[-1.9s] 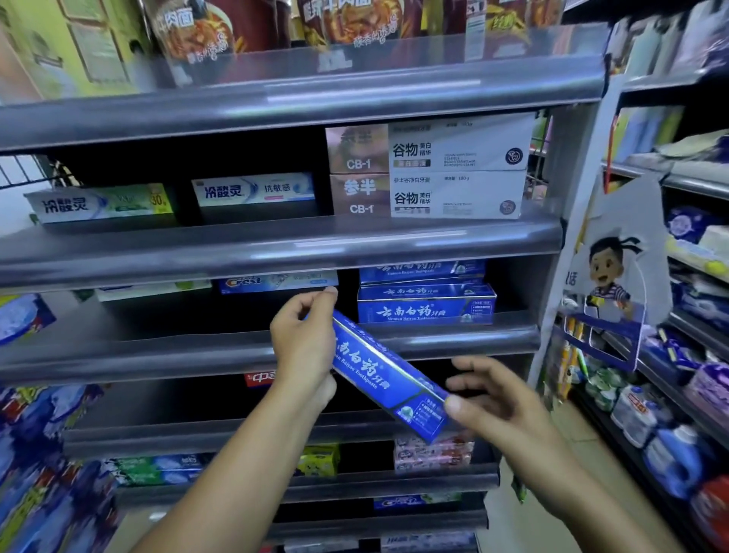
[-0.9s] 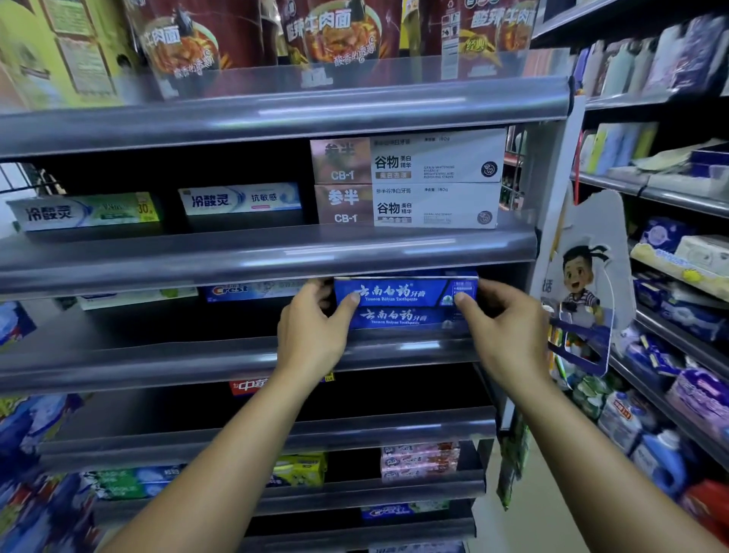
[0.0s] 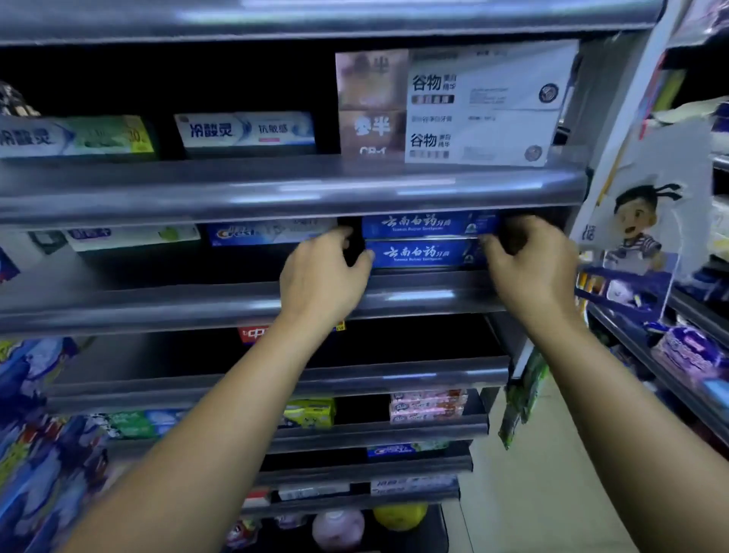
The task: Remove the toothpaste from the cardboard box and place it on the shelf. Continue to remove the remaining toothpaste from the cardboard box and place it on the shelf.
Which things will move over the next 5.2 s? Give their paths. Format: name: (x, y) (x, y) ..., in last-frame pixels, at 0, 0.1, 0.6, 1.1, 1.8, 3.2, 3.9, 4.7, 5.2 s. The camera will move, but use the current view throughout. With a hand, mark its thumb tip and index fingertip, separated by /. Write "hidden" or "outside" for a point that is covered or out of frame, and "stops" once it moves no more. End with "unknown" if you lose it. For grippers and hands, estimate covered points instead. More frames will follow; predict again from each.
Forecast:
white Saky toothpaste box: hidden hidden outside outside outside outside (178, 529) (64, 392) (27, 292)
white Saky toothpaste box: hidden hidden outside outside outside outside outside (35, 491) (11, 404)
left hand: (370, 246)/(349, 230) (349, 285)/(339, 261) outside outside outside outside outside outside outside
right hand: (489, 234)/(498, 233) (480, 259)/(488, 250) outside outside outside outside outside/(231, 546) (124, 423)/(136, 382) (75, 303)/(95, 262)

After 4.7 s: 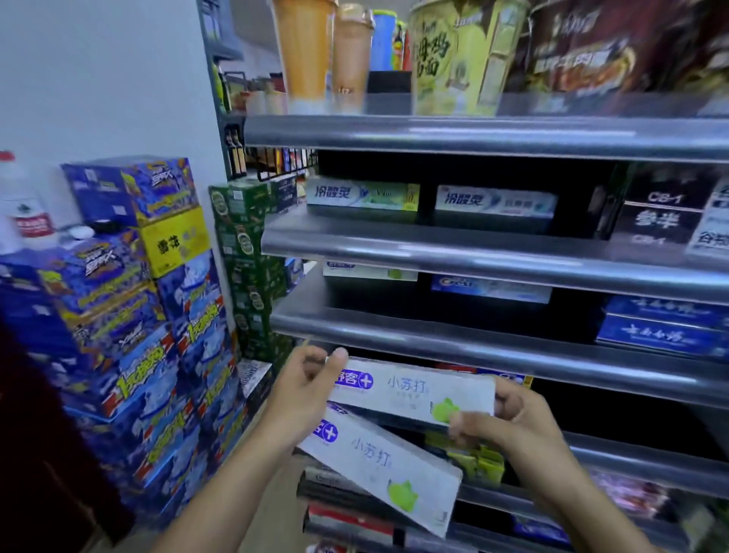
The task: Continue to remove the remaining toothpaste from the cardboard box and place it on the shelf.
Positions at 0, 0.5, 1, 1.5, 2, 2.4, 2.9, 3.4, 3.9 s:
white Saky toothpaste box: (412, 393) (374, 310) (346, 286) (344, 296) (346, 278) (346, 278) (345, 301) (349, 288) (346, 284)
white Saky toothpaste box: (379, 465) (340, 390) (313, 350) (311, 350) (343, 299) (343, 276) (348, 275) (350, 268) (348, 264)
left hand: (343, 344)/(336, 362) (316, 310)/(313, 314) (301, 282)/(290, 282) (290, 279)/(284, 280) (272, 273)/(286, 284) (292, 280)/(296, 277) (303, 282)/(296, 267) (310, 274)/(297, 268) (277, 301)/(269, 286)
right hand: (450, 430)/(450, 398) (414, 326)/(436, 298) (381, 292)/(399, 282) (382, 309)/(400, 297) (396, 313)/(406, 302) (392, 278)/(402, 285) (394, 295)/(405, 280) (397, 279)/(413, 289) (409, 323)/(417, 314)

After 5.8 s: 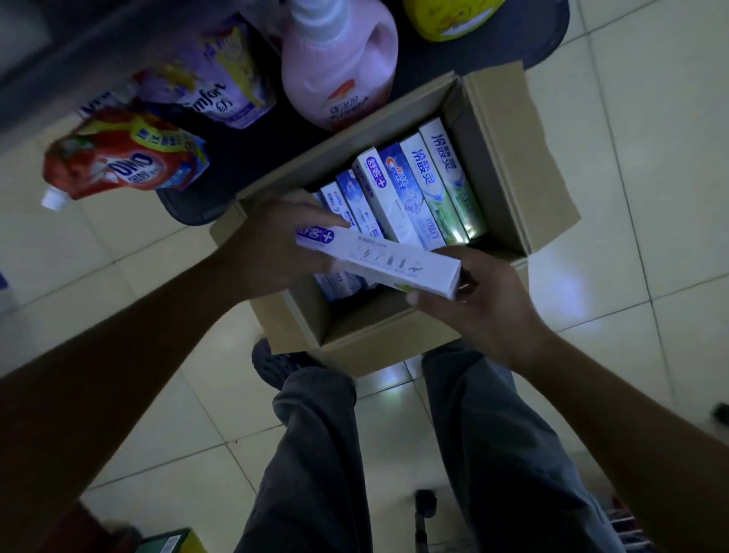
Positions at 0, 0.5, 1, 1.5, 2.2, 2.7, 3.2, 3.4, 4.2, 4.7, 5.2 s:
white Saky toothpaste box: (378, 261) (516, 245) (515, 204) hidden hidden hidden hidden hidden hidden hidden hidden
white Saky toothpaste box: (386, 200) (395, 219) (328, 241) hidden hidden hidden hidden hidden hidden hidden hidden
left hand: (338, 263)/(344, 225) (368, 188)/(387, 170) (303, 257)/(282, 212) unknown
right hand: (410, 297)/(420, 261) (544, 279)/(552, 254) (605, 237)/(592, 205) unknown

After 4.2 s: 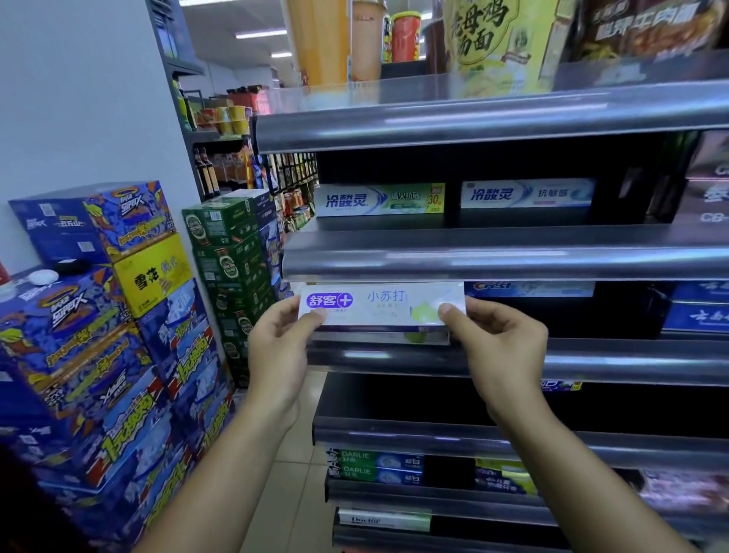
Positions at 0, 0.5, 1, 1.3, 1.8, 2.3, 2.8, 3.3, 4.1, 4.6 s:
white Saky toothpaste box: (382, 335) (382, 335) (378, 322) (376, 315) (370, 316) stops
white Saky toothpaste box: (382, 303) (379, 294) (376, 294) (374, 290) hidden hidden hidden hidden hidden hidden
left hand: (320, 310)/(315, 298) (322, 300)/(311, 281) (322, 308)/(309, 299) (323, 301)/(310, 293) (366, 499)/(370, 483) outside outside outside outside outside
right hand: (444, 309)/(453, 301) (437, 289)/(444, 289) (435, 302)/(447, 297) (432, 297)/(445, 294) (539, 498)/(534, 491) outside outside outside outside outside

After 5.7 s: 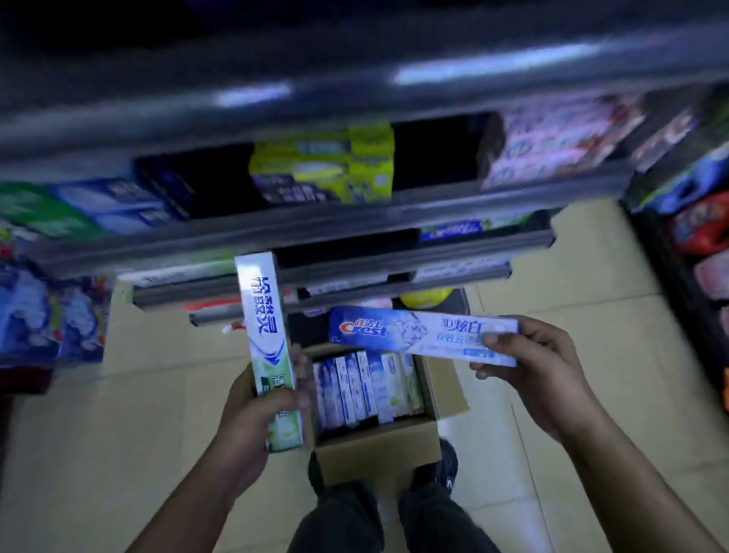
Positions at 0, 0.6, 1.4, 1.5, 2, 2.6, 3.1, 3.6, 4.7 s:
blue Crest toothpaste box: (424, 335) (436, 180) hidden hidden hidden outside hidden hidden hidden
white and green Lengsuanling toothpaste box: (269, 351) outside hidden hidden hidden hidden hidden hidden hidden
left hand: (306, 412)/(306, 368) outside/(28, 355) unknown
right hand: (482, 343)/(470, 332) outside/(613, 168) unknown

